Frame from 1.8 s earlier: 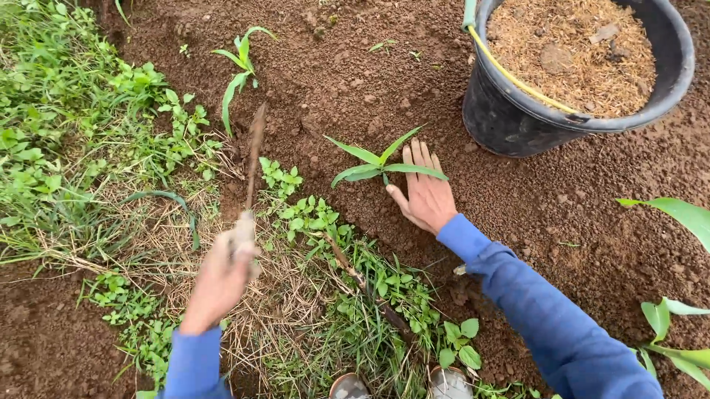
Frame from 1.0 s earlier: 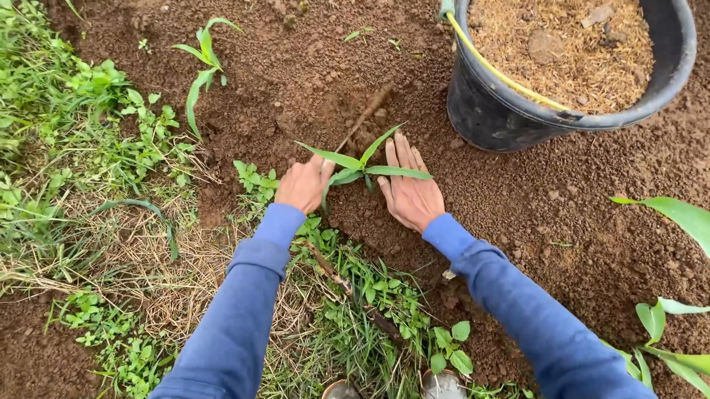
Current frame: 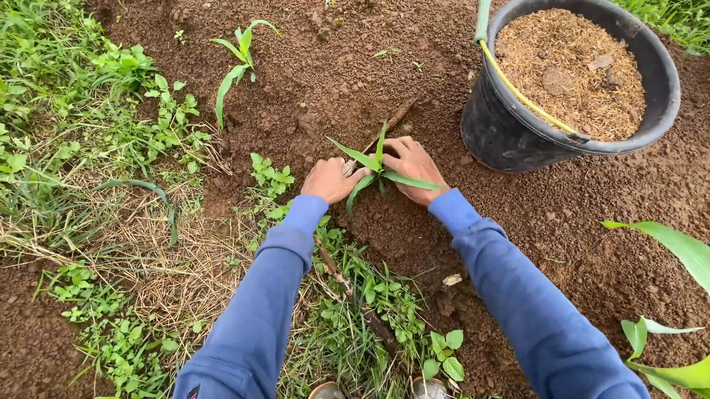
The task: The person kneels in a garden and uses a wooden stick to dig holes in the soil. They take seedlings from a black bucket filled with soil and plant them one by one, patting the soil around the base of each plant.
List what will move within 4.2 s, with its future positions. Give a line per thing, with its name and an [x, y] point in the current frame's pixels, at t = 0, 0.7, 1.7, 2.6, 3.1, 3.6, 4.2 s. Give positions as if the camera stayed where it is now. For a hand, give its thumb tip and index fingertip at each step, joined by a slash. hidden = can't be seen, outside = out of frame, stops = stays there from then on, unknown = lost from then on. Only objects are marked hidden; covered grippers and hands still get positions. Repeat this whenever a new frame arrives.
muddy stick-like digging knife: [369, 146] [355, 157] [346, 159] [345, 146] [338, 124] [364, 148] [367, 157]
left hand: [363, 173]/[343, 184] [347, 178]/[326, 195] [331, 180]/[319, 193] [344, 166]/[330, 179] [330, 142]/[325, 153] [350, 165]/[336, 174] [348, 166]/[334, 174]
right hand: [390, 167]/[380, 163] [408, 181]/[416, 177] [393, 185]/[399, 154] [411, 171]/[410, 160] [399, 185]/[401, 171] [393, 183]/[411, 147] [394, 178]/[408, 142]

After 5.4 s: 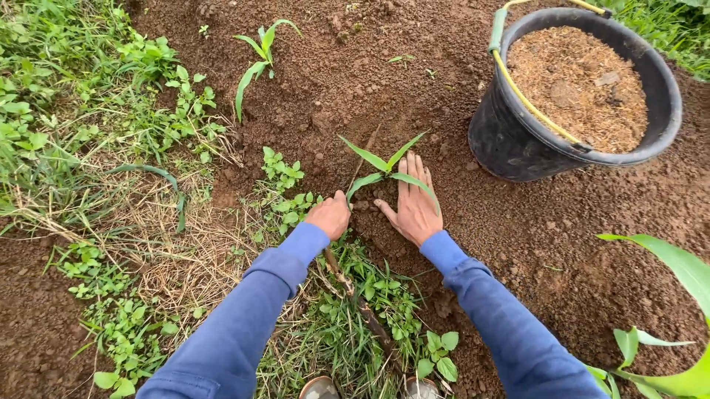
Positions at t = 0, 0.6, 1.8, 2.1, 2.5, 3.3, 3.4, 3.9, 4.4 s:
muddy stick-like digging knife: [354, 178] [355, 167] [386, 212] [363, 209] [363, 203] [354, 201] [355, 201] [380, 209] [347, 186]
left hand: [347, 211]/[339, 212] [355, 188]/[352, 195] [395, 227]/[394, 233] [366, 228]/[366, 234] [372, 230]/[372, 234] [366, 230]/[355, 223] [365, 230]/[353, 223] [392, 242]/[382, 237] [356, 218]/[346, 212]
right hand: [374, 203]/[402, 163] [380, 202]/[404, 165] [386, 195]/[401, 163] [375, 221]/[401, 171] [374, 218]/[407, 168] [373, 202]/[405, 158] stops

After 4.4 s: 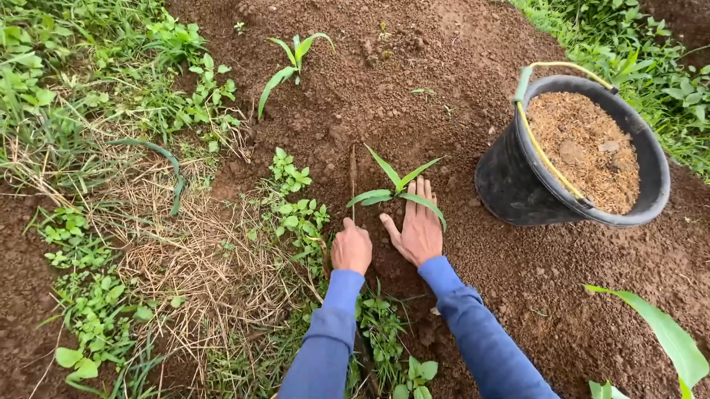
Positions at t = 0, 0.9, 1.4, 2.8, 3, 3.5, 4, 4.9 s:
muddy stick-like digging knife: [353, 201] [368, 213] [375, 220] [361, 217] [373, 226] [366, 235] [361, 232] [368, 237]
left hand: [357, 233]/[346, 226] [368, 239]/[365, 237] [382, 249]/[374, 244] [370, 250]/[361, 247] [385, 260]/[374, 254] [378, 268]/[370, 257] [366, 268]/[366, 257] [382, 265]/[372, 260]
right hand: [381, 218]/[412, 185] [381, 215]/[411, 185] [384, 215]/[411, 185] [378, 220]/[411, 185] [376, 221]/[412, 186] [390, 237]/[412, 214] [372, 222]/[367, 210] [391, 209]/[390, 198]

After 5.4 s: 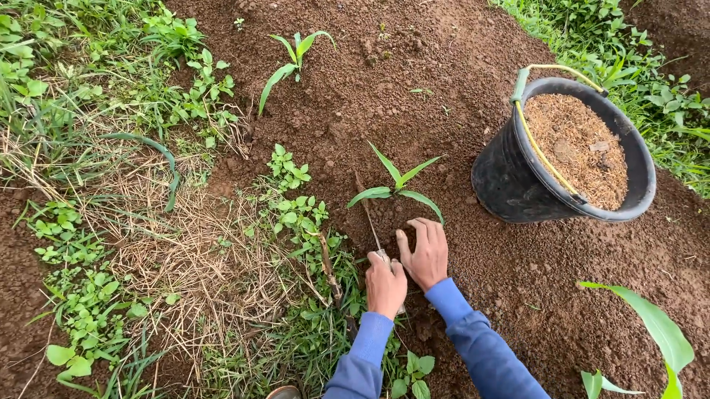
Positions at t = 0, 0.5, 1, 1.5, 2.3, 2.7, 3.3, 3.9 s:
muddy stick-like digging knife: [373, 231] [366, 212] [356, 195] [354, 177] [359, 176] [369, 187] [369, 218] [350, 209]
left hand: [395, 264]/[380, 258] [371, 254]/[364, 244] [360, 224]/[352, 226] [354, 202]/[346, 203] [352, 198]/[342, 188] [361, 222]/[348, 219] [373, 246]/[362, 244] [361, 238]/[355, 241]
right hand: [399, 228]/[409, 218] [398, 214]/[421, 188] [396, 215]/[421, 188] [397, 215]/[421, 189] [397, 216]/[422, 189] [398, 216]/[422, 190] [396, 216]/[422, 189] [378, 227]/[416, 187]

